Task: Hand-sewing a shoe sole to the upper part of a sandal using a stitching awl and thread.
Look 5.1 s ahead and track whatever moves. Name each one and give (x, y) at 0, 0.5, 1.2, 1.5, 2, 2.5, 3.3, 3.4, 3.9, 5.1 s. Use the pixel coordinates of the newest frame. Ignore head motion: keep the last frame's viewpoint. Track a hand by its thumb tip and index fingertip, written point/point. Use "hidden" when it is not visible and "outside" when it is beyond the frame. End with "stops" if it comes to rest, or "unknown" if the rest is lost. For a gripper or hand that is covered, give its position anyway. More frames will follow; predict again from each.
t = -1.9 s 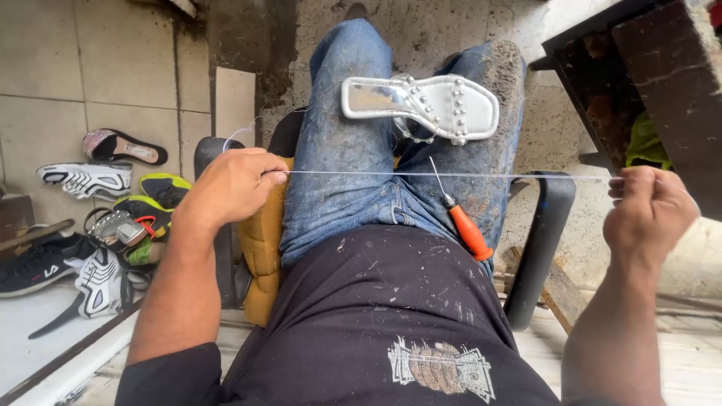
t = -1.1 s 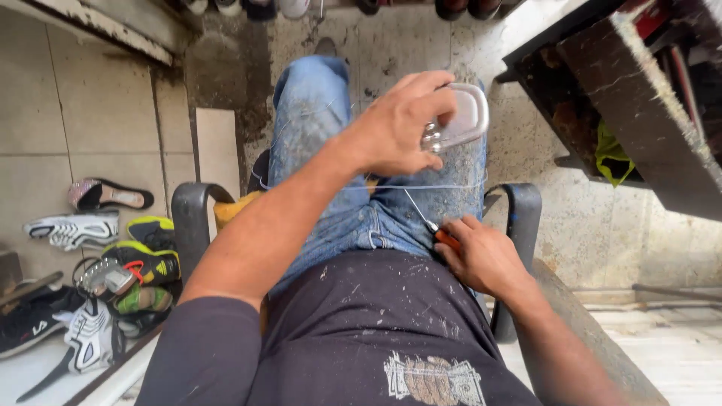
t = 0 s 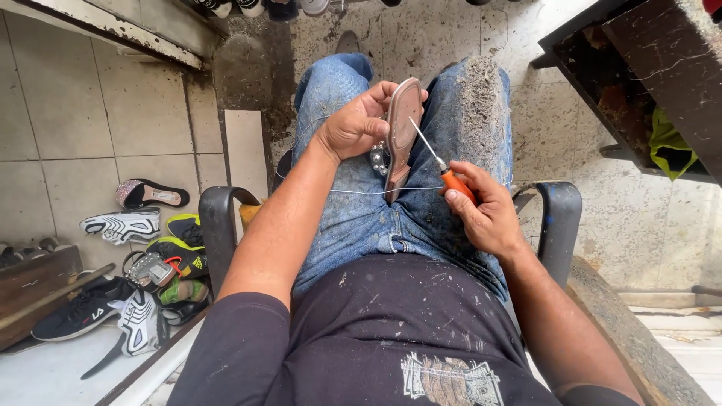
silver studded sandal: (400, 138) (380, 106) (422, 186) (442, 169) (429, 176) (429, 124) (425, 123) (424, 137) (429, 145) (421, 144)
orange-handled stitching awl: (451, 180) (477, 176) (500, 108) (524, 142) (487, 158) (476, 207) (461, 211) (470, 218) (472, 229) (467, 207)
left hand: (393, 130)/(403, 92) (321, 89)/(359, 30) (378, 195)/(405, 171) (407, 196)/(417, 165) (402, 184)/(420, 169) (408, 163)/(412, 130) (407, 169)/(411, 134) (409, 189)/(412, 149) (415, 195)/(419, 161) (411, 199)/(419, 160)
right hand: (450, 190)/(451, 161) (445, 185)/(467, 177) (483, 150)/(493, 124) (492, 147)/(511, 132) (444, 163)/(476, 152) (477, 221)/(480, 185) (470, 226)/(462, 200) (483, 231)/(473, 207) (483, 239)/(474, 217) (478, 215)/(463, 200)

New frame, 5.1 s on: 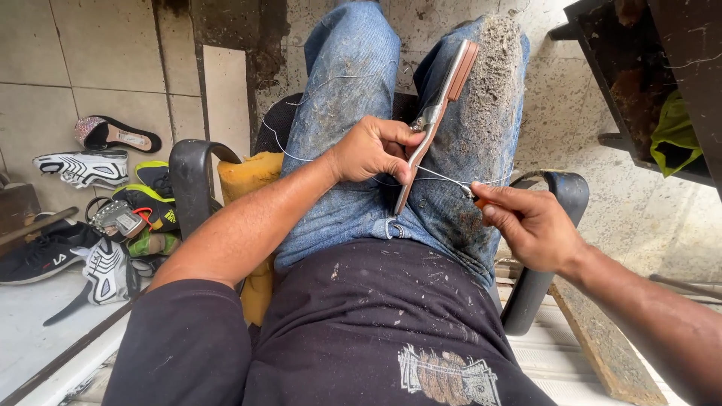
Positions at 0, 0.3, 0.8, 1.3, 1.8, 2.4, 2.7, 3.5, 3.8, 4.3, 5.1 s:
silver studded sandal: (435, 122) (434, 122) (431, 122) (430, 119) (438, 122) (432, 88) (431, 82) (419, 80) stops
orange-handled stitching awl: (477, 200) (472, 197) (468, 187) (464, 187) (451, 182) (440, 118) (438, 117) (473, 125) stops
white thread: (310, 159) (310, 159) (310, 159) (310, 159) (310, 159) (310, 159) (310, 159) (340, 163) (324, 253) (203, 130) (376, 164)
left hand: (413, 181)/(426, 137) (411, 178)/(423, 135) (410, 175)/(422, 132) (409, 171)/(420, 127) (417, 183)/(429, 135) (421, 149)/(406, 83) (413, 143)/(394, 76) (329, 178)/(321, 148) (301, 278)/(286, 288) unknown
right hand: (487, 208)/(473, 190) (479, 208)/(466, 189) (477, 207)/(461, 186) (468, 201)/(457, 179) (448, 199)/(451, 184) (421, 138)/(436, 123) (407, 132)/(436, 125) (347, 221)/(340, 201) (334, 263)/(332, 229) (470, 183)/(458, 190) (393, 168)/(388, 175)

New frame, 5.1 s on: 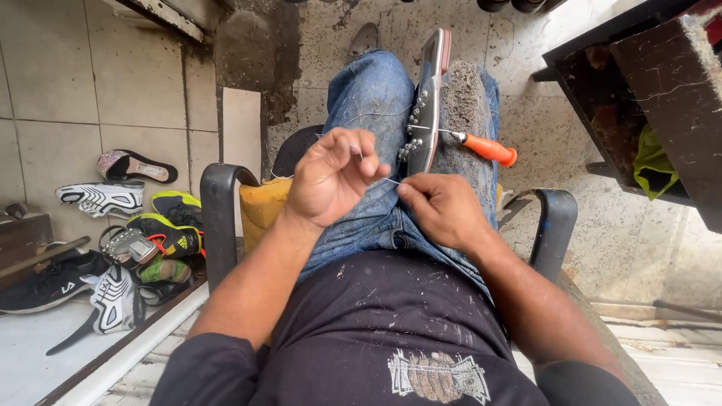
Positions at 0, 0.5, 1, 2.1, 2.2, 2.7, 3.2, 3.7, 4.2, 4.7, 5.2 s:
silver studded sandal: (426, 107) (426, 107) (426, 109) (412, 109) (413, 111) (414, 107) (417, 110) (422, 106) (425, 110) (423, 110) (439, 155)
orange-handled stitching awl: (476, 143) (456, 136) (454, 138) (648, 180) (600, 194) (452, 169) (629, 177) (480, 240) (457, 196) (454, 191) (472, 240)
white thread: (391, 180) (385, 134) (396, 134) (445, 130) (423, 132) (350, 130) (483, 127) (432, 130) (426, 137) (421, 137) (435, 182)
left hand: (347, 139)/(351, 151) (408, 140)/(414, 125) (410, 157)/(409, 123) (417, 169)/(379, 149) (384, 155)/(350, 168) (209, 102)/(177, 88) (414, 157)/(406, 115) (419, 154)/(415, 120) (405, 157)/(409, 122) (408, 159)/(410, 124) (424, 192)/(427, 167)
right hand: (408, 184)/(403, 190) (446, 135)/(450, 128) (437, 135)/(443, 130) (599, 192)/(629, 188) (554, 197)/(574, 178) (407, 149)/(421, 127) (619, 119)/(628, 106) (466, 240)/(479, 208) (451, 205)/(456, 176) (452, 196)/(451, 172) (477, 257)/(468, 222)

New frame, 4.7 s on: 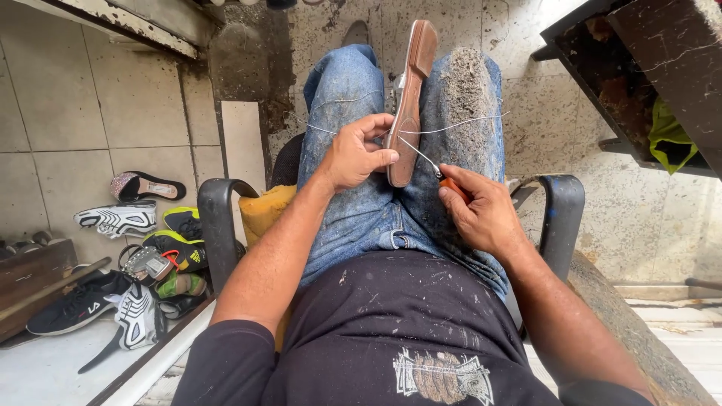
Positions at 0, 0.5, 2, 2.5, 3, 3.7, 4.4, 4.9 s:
silver studded sandal: (408, 104) (427, 149) (429, 151) (425, 150) stops
orange-handled stitching awl: (448, 184) (469, 233) (488, 232) (474, 218) (475, 213) (469, 208) (465, 209) (462, 205)
white thread: (408, 132) (426, 177) (429, 190) (425, 188) (424, 184) stops
left hand: (397, 156)/(396, 120) (414, 188)/(417, 162) (414, 201)/(423, 172) (410, 201)/(421, 173) (408, 200)/(420, 173) stops
right hand: (443, 190)/(440, 165) (473, 251)/(461, 215) (485, 244)/(476, 219) (484, 237)/(469, 213) (477, 229)/(465, 209) (474, 230)/(465, 210) (473, 227)/(463, 213) (472, 224)/(457, 211)

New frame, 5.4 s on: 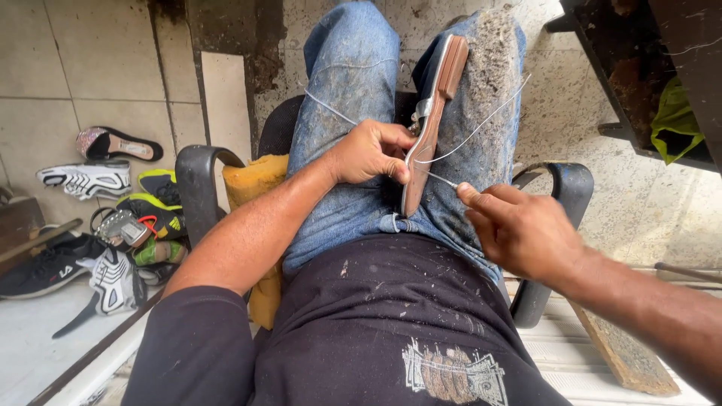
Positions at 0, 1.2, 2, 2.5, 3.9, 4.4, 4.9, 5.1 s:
silver studded sandal: (431, 124) (444, 127) (434, 128) (434, 134) (415, 126) (420, 132) (408, 136) (406, 137)
orange-handled stitching awl: (467, 193) (470, 174) (465, 173) (463, 174) (485, 215) (625, 236) (521, 224) (563, 245)
white thread: (429, 161) (383, 159) (345, 159) (345, 163) (444, 157) (454, 175) (441, 166) (437, 162)
left hand: (411, 179)/(421, 148) (309, 135)/(313, 139) (416, 161)/(431, 150) (434, 197)/(413, 172) (423, 167)/(406, 137) (427, 172)/(420, 133) (415, 194)/(391, 140) (340, 157)/(330, 141)
right hand: (472, 213)/(462, 195) (448, 173)/(447, 167) (446, 165)/(443, 162) (432, 175)/(445, 177) (475, 158)/(498, 151) (494, 193)/(509, 202) (497, 174)/(497, 162) (563, 198)/(567, 189)

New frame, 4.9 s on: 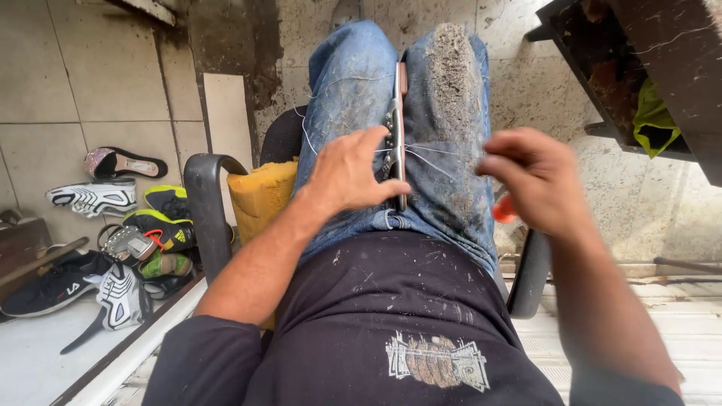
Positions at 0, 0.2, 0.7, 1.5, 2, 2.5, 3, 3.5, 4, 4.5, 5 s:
silver studded sandal: (399, 135) (397, 136) (400, 139) (399, 142) (405, 135) (419, 125) (419, 126) (420, 125) (421, 126) (428, 131) (423, 131)
orange-handled stitching awl: (507, 206) (548, 225) (520, 221) (482, 215) (503, 221) (461, 207) (460, 205) (463, 211) (464, 212) (482, 217) (486, 207)
left hand: (409, 186)/(384, 140) (338, 157)/(328, 144) (361, 161)/(355, 133) (347, 148)/(347, 148) (405, 167)/(399, 140) (406, 175)/(403, 133) (406, 173)/(405, 134) (400, 156)/(407, 138) (402, 158)/(408, 139) (418, 179)/(419, 153) (410, 179)/(416, 138)
right hand: (482, 162)/(480, 151) (545, 182)/(546, 173) (402, 182)/(430, 138) (411, 182)/(437, 128) (481, 237)/(490, 198) (457, 220)/(455, 191) (460, 222)/(452, 189) (460, 230)/(456, 194) (462, 231)/(455, 193) (481, 229)/(472, 202) (486, 220)/(474, 198)

